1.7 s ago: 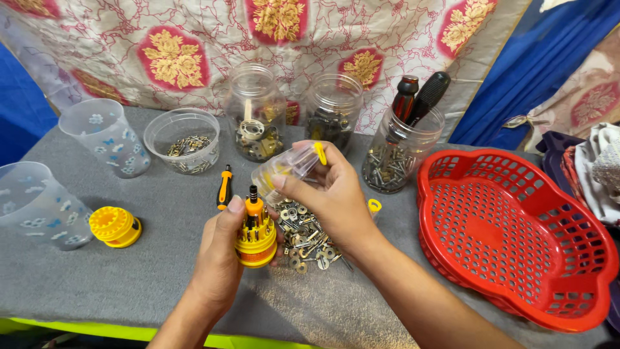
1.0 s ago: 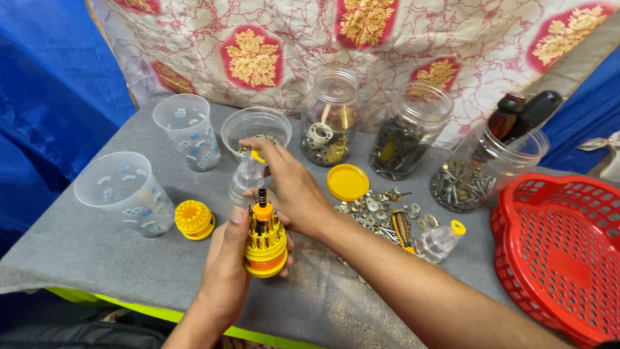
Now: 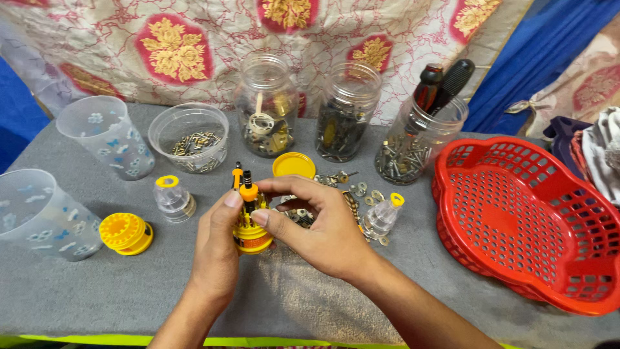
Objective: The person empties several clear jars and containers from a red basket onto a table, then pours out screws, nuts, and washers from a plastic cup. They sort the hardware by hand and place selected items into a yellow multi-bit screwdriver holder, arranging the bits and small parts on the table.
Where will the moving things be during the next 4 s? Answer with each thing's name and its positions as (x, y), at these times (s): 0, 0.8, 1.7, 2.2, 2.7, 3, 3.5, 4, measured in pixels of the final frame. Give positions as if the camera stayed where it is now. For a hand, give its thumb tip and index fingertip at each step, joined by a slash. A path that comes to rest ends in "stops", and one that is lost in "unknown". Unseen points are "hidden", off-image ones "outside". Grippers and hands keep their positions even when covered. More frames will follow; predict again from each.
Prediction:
yellow screwdriver bit holder with bits: (252, 231) (357, 229) (300, 221) (243, 219) (257, 207) (301, 207) (324, 221) (327, 224)
orange and black screwdriver handle: (249, 197) (352, 192) (326, 181) (268, 176) (255, 181) stops
left hand: (227, 200)/(258, 200) (349, 196)/(354, 215) (279, 197)/(292, 213) (222, 195)/(243, 210) (242, 191)/(260, 193) (318, 212)/(306, 187) (343, 227)/(329, 201) (348, 233)/(329, 206)
right hand: (262, 218)/(261, 189) (377, 183)/(367, 178) (356, 173)/(349, 170) (266, 183)/(274, 177) (319, 165)/(314, 159) (315, 203)/(318, 180) (344, 215)/(344, 202) (368, 182)/(363, 177)

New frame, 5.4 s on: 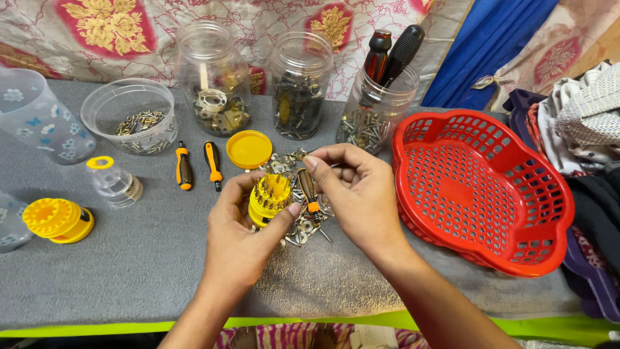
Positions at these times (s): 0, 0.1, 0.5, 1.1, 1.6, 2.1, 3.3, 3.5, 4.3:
yellow screwdriver bit holder with bits: (269, 200) (268, 200) (265, 204) (281, 197) (275, 199) (270, 197) (278, 205) (274, 203) (287, 215)
left hand: (294, 209)/(270, 178) (292, 209)/(267, 178) (293, 211)/(269, 181) (308, 209)/(283, 178) (303, 204)/(275, 177) (301, 204)/(278, 177) (306, 220)/(283, 185) (300, 218)/(275, 186) (310, 237)/(305, 203)
right hand: (312, 164)/(310, 159) (313, 163)/(312, 156) (282, 194)/(285, 181) (311, 170)/(312, 164) (285, 194)/(289, 187) (314, 162)/(315, 156) (297, 179)/(300, 178) (310, 168)/(312, 162) (300, 187)/(295, 180)

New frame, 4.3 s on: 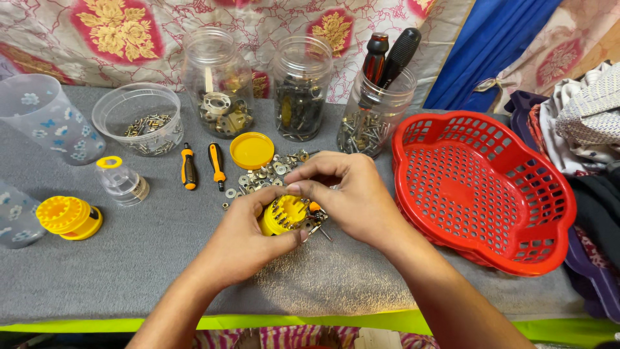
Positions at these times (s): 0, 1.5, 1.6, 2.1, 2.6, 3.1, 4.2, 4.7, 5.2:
yellow screwdriver bit holder with bits: (284, 215) (271, 212) (268, 211) (267, 207) (270, 205) (278, 210) stops
left hand: (306, 237)/(302, 204) (296, 233)/(283, 198) (293, 231)/(277, 200) (295, 226)/(268, 192) (301, 222)/(269, 193) (305, 234)/(283, 191) (304, 230)/(287, 192) (309, 228)/(287, 193) (309, 227)/(286, 189)
right hand: (296, 188)/(291, 181) (292, 179)/(293, 172) (300, 171)/(303, 164) (285, 199)/(286, 194) (302, 177)/(304, 172) (296, 194)/(299, 192) (318, 171)/(321, 170) (297, 191)/(296, 194) (299, 199)/(297, 196)

